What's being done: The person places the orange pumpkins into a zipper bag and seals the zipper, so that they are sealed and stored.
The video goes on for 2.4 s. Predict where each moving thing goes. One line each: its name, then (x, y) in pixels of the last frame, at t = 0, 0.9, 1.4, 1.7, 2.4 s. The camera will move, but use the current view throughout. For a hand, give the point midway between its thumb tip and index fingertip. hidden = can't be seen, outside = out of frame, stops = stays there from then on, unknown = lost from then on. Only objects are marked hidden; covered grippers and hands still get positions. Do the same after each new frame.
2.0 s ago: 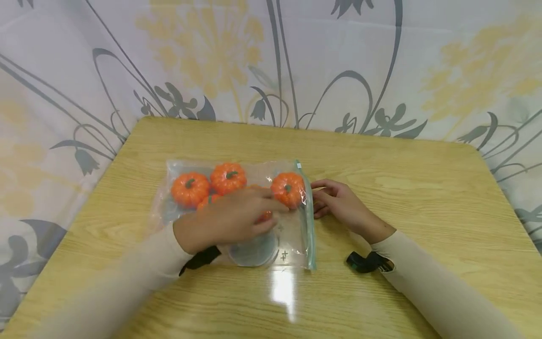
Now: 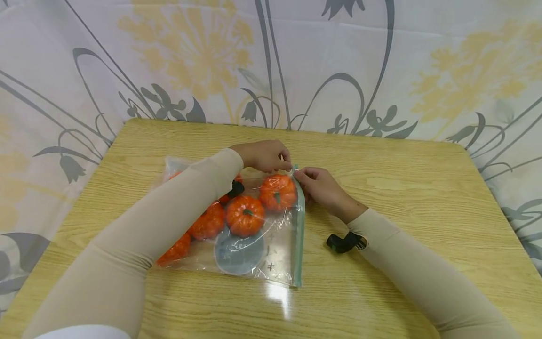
right hand: (297, 178) (297, 183) (295, 191) (295, 197) (296, 212)

